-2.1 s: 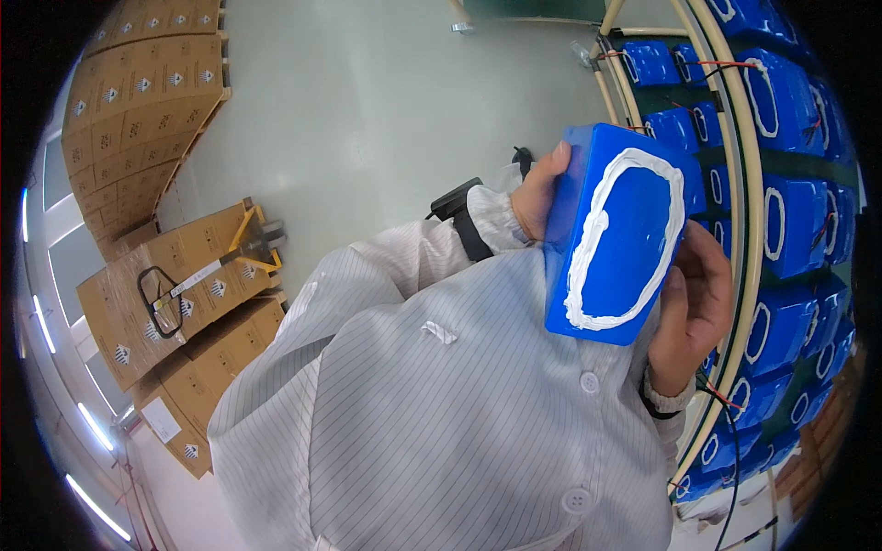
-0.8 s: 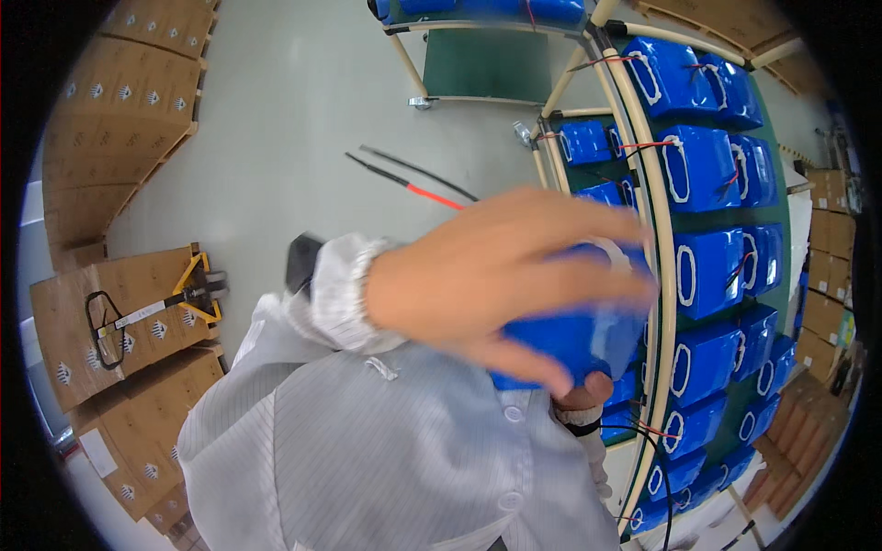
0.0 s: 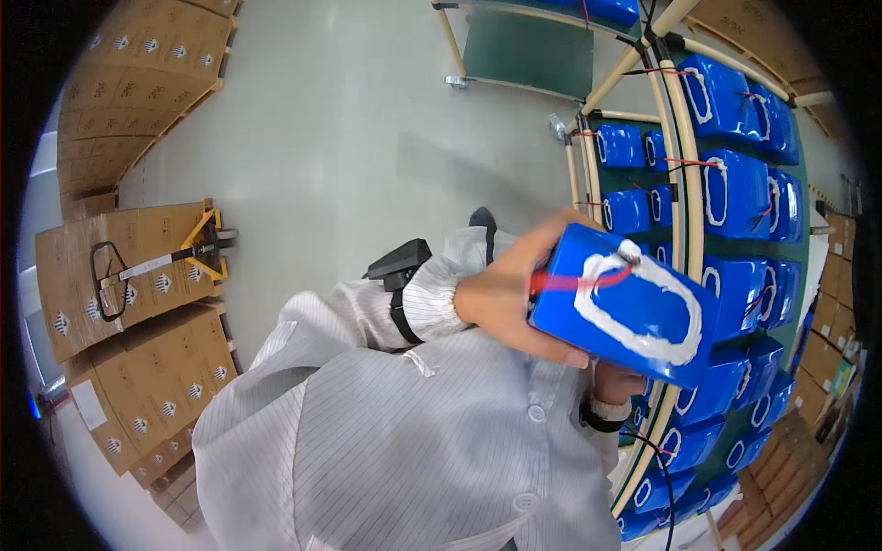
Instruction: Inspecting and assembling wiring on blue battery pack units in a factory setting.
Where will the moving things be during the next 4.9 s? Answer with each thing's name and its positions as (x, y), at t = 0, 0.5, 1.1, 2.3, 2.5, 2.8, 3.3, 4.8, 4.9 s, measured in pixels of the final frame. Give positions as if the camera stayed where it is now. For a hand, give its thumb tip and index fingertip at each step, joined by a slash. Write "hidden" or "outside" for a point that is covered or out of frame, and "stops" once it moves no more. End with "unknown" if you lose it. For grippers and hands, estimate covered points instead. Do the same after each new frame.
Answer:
blue battery pack with red and black wires: (620, 306) (583, 348) (576, 355) (558, 355) (557, 343) (559, 346) (553, 313) (553, 325) (554, 325)
left hand: (573, 363)/(611, 244) (527, 396)/(595, 295) (527, 397)/(593, 303) (484, 367)/(570, 318) (489, 357)/(573, 304) (493, 349)/(583, 302) (476, 316)/(565, 284) (485, 295)/(541, 287) (485, 294)/(542, 287)
right hand: (659, 366)/(637, 308) (633, 419)/(656, 316) (632, 311)/(625, 320) (548, 250)/(565, 272) (544, 220)/(553, 247) (587, 211)/(556, 216) (616, 381)/(594, 253) (572, 217)/(581, 239) (572, 218)/(581, 239)

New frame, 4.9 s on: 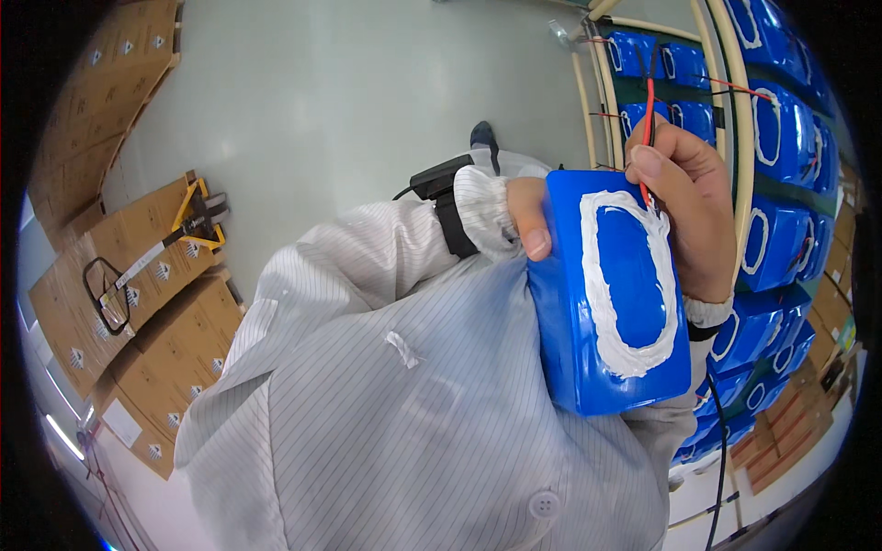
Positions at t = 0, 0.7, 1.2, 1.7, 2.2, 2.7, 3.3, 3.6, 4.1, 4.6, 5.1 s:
blue battery pack with red and black wires: (611, 292) (617, 296) (617, 318) (617, 343) (633, 330) (636, 333) (641, 317) (647, 318) (657, 315) stops
left hand: (519, 248)/(588, 235) (525, 308)/(632, 253) (545, 383)/(630, 246) (558, 400)/(640, 273) (568, 396)/(655, 263) (573, 388)/(648, 258) (574, 379)/(654, 251) (587, 379)/(648, 246) (603, 391)/(661, 248) (606, 395)/(657, 245) (599, 389)/(657, 251)
right hand: (636, 154)/(647, 182) (714, 204)/(690, 176) (609, 435)/(684, 382) (582, 412)/(676, 379) (589, 403)/(683, 368) (603, 397)/(690, 363) (600, 389)/(683, 351) (612, 388)/(684, 365) (613, 392)/(679, 385) (618, 382)/(675, 379) (622, 374)/(671, 368)

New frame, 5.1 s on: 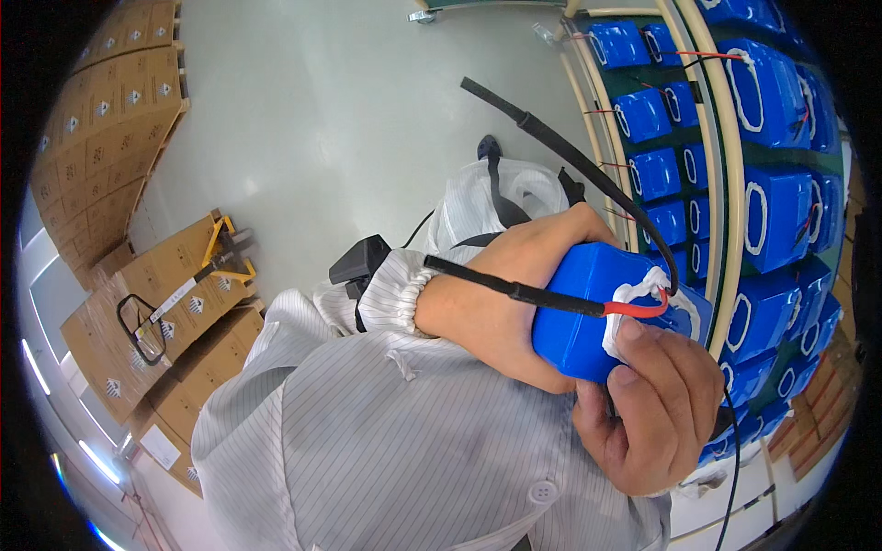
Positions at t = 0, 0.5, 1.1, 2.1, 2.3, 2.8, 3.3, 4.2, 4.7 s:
blue battery pack with red and black wires: (616, 314) (611, 319) (607, 317) (609, 330) (607, 322) (609, 323) (616, 318) (600, 318) (607, 328)
left hand: (569, 393)/(618, 247) (569, 398)/(615, 252) (560, 399)/(610, 255) (566, 399)/(617, 262) (562, 397)/(621, 260) (568, 395)/(620, 257) (570, 386)/(610, 252) (544, 394)/(601, 254) (557, 393)/(605, 257)
right hand: (582, 378)/(622, 370) (577, 376)/(622, 372) (570, 377)/(615, 375) (682, 362)/(708, 339) (645, 367)/(654, 348) (646, 333)/(647, 326) (707, 335)/(705, 325) (571, 377)/(614, 316) (583, 385)/(625, 340)

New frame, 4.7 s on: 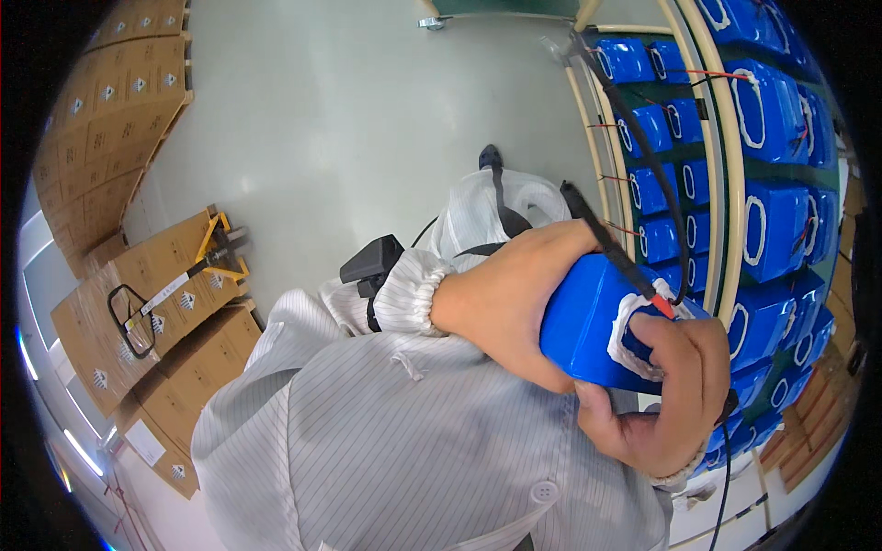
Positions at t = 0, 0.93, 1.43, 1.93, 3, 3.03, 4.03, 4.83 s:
blue battery pack with red and black wires: (620, 325) (626, 315) (624, 314) (617, 321) (586, 333) (584, 330) (497, 212) (536, 222)
left hand: (570, 391)/(618, 258) (574, 387)/(626, 252) (571, 385)/(625, 251) (565, 388)/(621, 257) (526, 368)/(602, 249) (526, 366)/(600, 245) (447, 274)/(477, 139) (522, 300)/(522, 174)
right hand: (597, 381)/(641, 334) (595, 378)/(633, 329) (593, 376)/(636, 324) (592, 383)/(627, 340) (637, 260)/(614, 255) (631, 245)/(609, 252) (543, 115)/(483, 124) (553, 165)/(535, 142)

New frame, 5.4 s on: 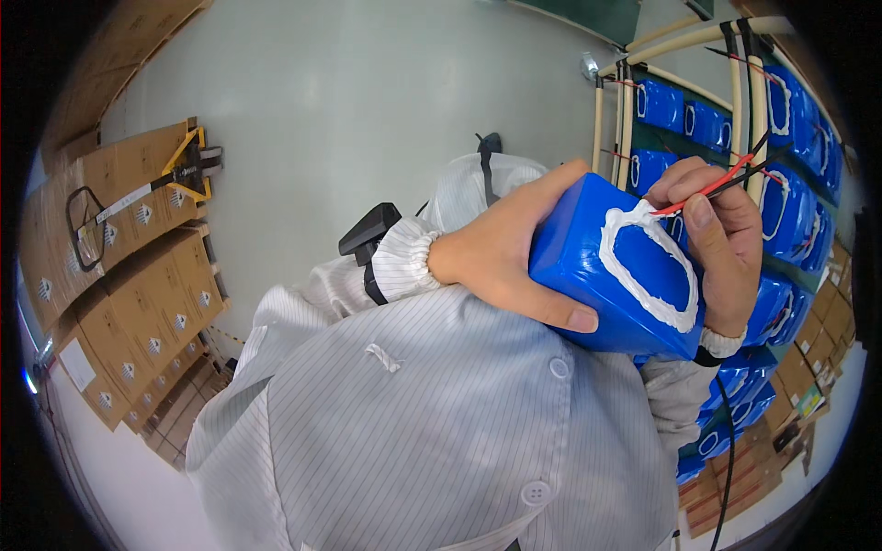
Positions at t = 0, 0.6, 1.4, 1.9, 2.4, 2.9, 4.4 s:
blue battery pack with red and black wires: (616, 270) (618, 261) (561, 292) (552, 286) (523, 278) (519, 290) (520, 283)
left hand: (575, 334)/(607, 210) (584, 318)/(608, 197) (482, 223)/(594, 217) (499, 207)/(589, 212) (471, 225)/(553, 218) (455, 224)/(529, 216) (461, 231)/(514, 230)
right hand: (696, 202)/(671, 192) (729, 180)/(685, 167) (661, 161)/(655, 179) (643, 134)/(610, 149) (572, 125)/(571, 157) (614, 128)/(590, 147) (621, 206)/(595, 176)

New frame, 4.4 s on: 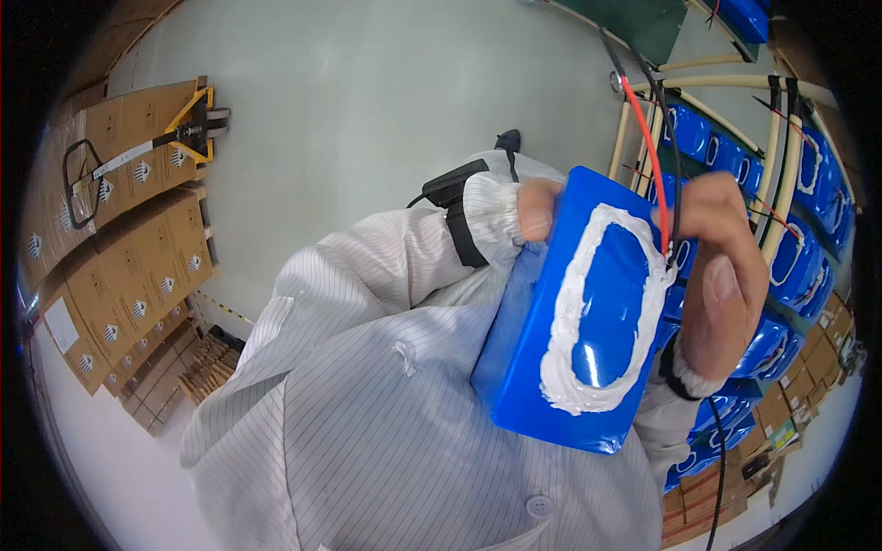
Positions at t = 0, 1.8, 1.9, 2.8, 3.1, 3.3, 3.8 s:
blue battery pack with red and black wires: (579, 311) (584, 304) (584, 304) (580, 267) (587, 239) (584, 209) (651, 110)
left hand: (511, 243)/(570, 253) (511, 225)/(565, 236) (512, 224)/(566, 235) (550, 194)/(617, 215) (567, 169)/(632, 195) (566, 138)/(630, 163) (579, 94)/(621, 28)
right hand: (698, 265)/(674, 227) (717, 267)/(683, 242) (715, 270)/(683, 245) (683, 224)/(666, 196) (689, 208)/(700, 163) (718, 232)/(725, 168) (681, 235)/(680, 179)

